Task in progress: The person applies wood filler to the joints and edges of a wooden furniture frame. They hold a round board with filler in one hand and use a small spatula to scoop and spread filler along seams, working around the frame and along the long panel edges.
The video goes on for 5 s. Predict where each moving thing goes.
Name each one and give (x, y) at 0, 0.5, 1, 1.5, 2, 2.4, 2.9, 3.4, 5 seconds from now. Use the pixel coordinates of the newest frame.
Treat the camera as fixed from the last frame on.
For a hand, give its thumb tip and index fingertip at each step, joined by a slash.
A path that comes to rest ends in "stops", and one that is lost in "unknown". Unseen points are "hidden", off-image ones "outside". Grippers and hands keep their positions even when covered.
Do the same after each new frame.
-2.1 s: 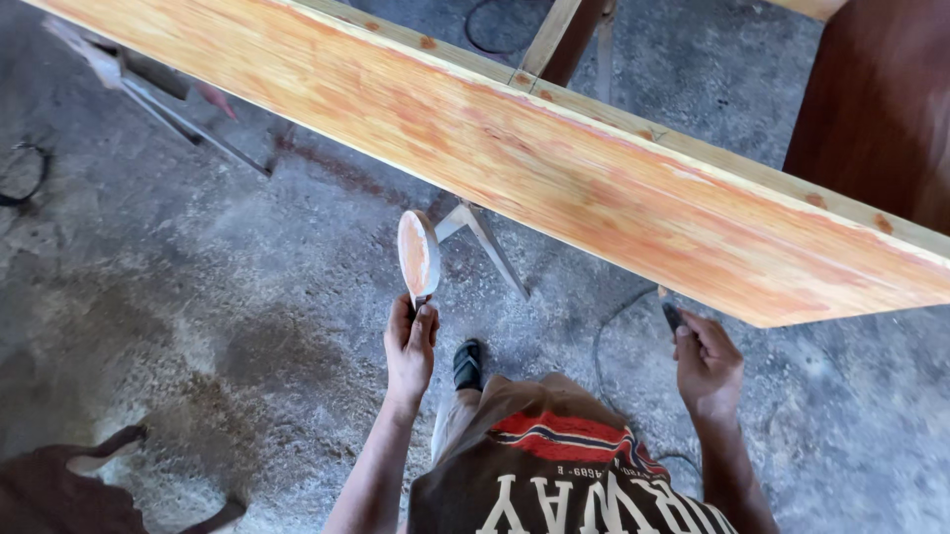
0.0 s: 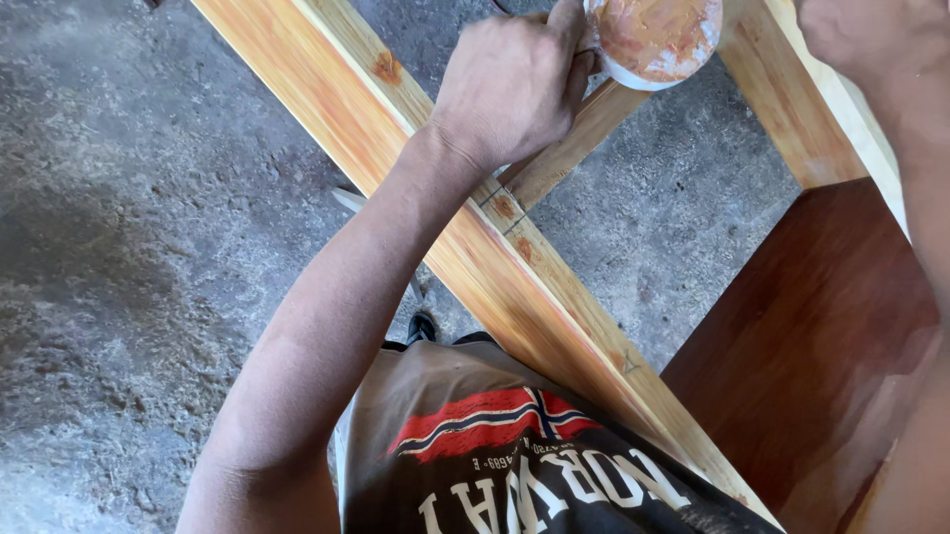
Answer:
round filler board with handle: (653, 33) (657, 35) (652, 35) (644, 25) (637, 14) (642, 29) (642, 33) (649, 25) hidden
small black-handled spatula: hidden hidden hidden (710, 81) (761, 4) (771, 58) (776, 59) (809, 48) outside
left hand: (581, 59)/(560, 33) (585, 57)/(568, 24) (585, 51)/(571, 24) (571, 49)/(546, 42) (566, 42)/(542, 36) (567, 44)/(552, 24) (572, 38)/(561, 21) (576, 42)/(562, 24) unknown

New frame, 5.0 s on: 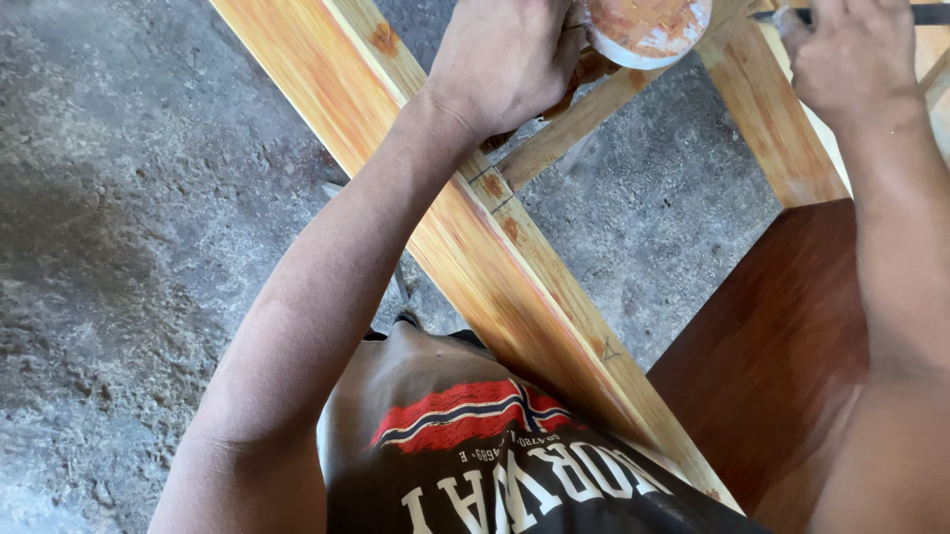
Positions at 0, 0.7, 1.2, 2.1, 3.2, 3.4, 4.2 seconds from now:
round filler board with handle: hidden (643, 8) (640, 10) (648, 80) (749, 379) (775, 449) (813, 333)
small black-handled spatula: (799, 16) (802, 19) (755, 223) outside outside outside outside
right hand: (812, 35)/(794, 16) (792, 39)/(795, 30) (799, 175)/(784, 156) outside outside outside outside

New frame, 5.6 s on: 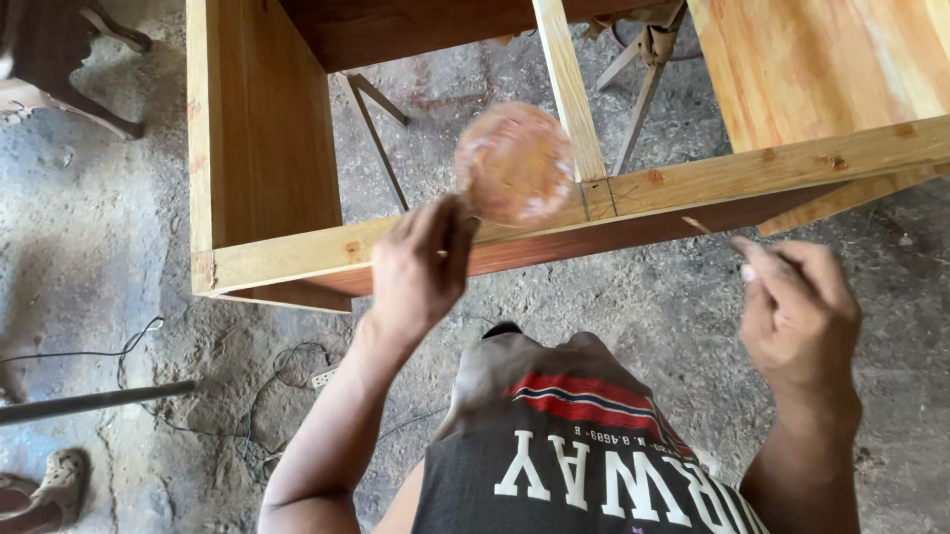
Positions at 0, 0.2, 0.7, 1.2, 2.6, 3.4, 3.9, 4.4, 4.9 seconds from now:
round filler board with handle: (514, 165) (548, 188) (548, 200) (501, 135) (458, 93) (465, 91) (468, 92) (461, 106) (468, 104)
small black-handled spatula: (727, 240) (659, 220) (566, 210) (738, 140) outside outside outside (678, 51) (730, 13)
left hand: (466, 220)/(458, 213) (501, 228)/(492, 219) (501, 253)/(496, 230) (464, 209)/(454, 189) (439, 161)/(426, 152) (445, 160)/(430, 152) (446, 159)/(434, 155) (435, 169)/(424, 157) (440, 164)/(430, 153)
right hand: (751, 268)/(746, 248) (691, 237)/(682, 209) (593, 229)/(575, 198) (732, 191)/(726, 172) outside outside outside (700, 56)/(684, 41) (756, 21)/(745, 3)

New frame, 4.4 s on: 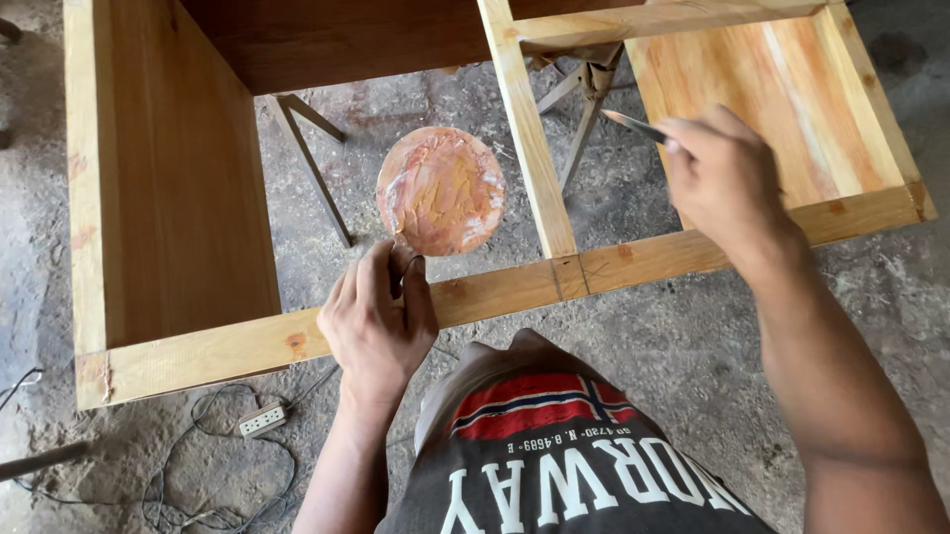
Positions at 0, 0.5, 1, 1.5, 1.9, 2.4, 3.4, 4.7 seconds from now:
round filler board with handle: (439, 191) (447, 189) (456, 182) (471, 196) (468, 197) (468, 199) (447, 207) (677, 166)
small black-handled spatula: (650, 132) (700, 103) (633, 258) (646, 269) (640, 274) (633, 279) hidden outside
left hand: (409, 258)/(398, 247) (416, 253)/(404, 242) (423, 257)/(408, 246) (430, 265)/(415, 252) (430, 267)/(414, 252) (429, 267)/(414, 251) (415, 270)/(398, 264) (669, 192)/(654, 198)
right hand: (671, 139)/(656, 123) (724, 114)/(714, 96) (667, 267)/(643, 248) (652, 279)/(630, 269) (650, 280)/(624, 277) (647, 275)/(627, 274) (647, 362)/(638, 339) outside

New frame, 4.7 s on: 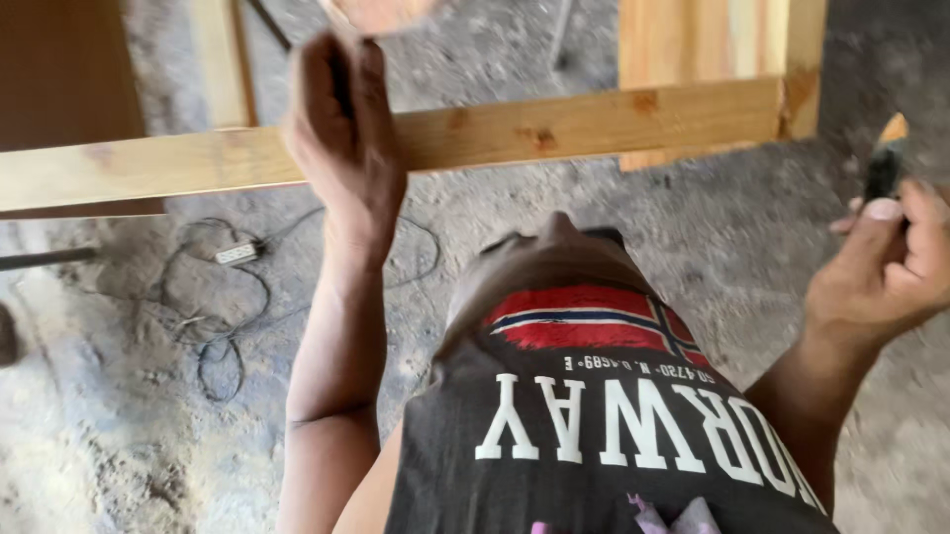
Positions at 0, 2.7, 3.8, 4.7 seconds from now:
round filler board with handle: (380, 12) hidden outside outside
small black-handled spatula: (882, 175) outside outside outside
left hand: (357, 54)/(354, 61) outside/(370, 9) outside outside
right hand: (878, 213)/(880, 190) outside outside outside

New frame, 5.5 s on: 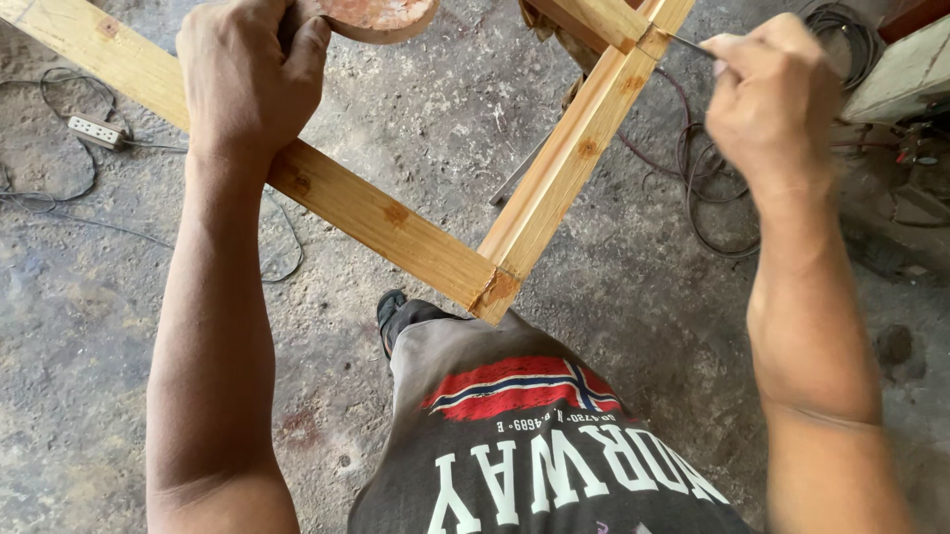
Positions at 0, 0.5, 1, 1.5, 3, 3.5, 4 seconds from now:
round filler board with handle: (374, 15) (372, 22) (371, 23) (376, 29) outside outside outside
small black-handled spatula: (704, 52) (672, 78) (679, 54) (678, 52) (705, 66) (712, 50) (700, 51)
right hand: (726, 65)/(704, 54) (707, 75)/(688, 66) (704, 82)/(689, 60) (722, 81)/(691, 64) (718, 77)/(701, 61) (721, 69)/(707, 52) (712, 62)/(693, 55)

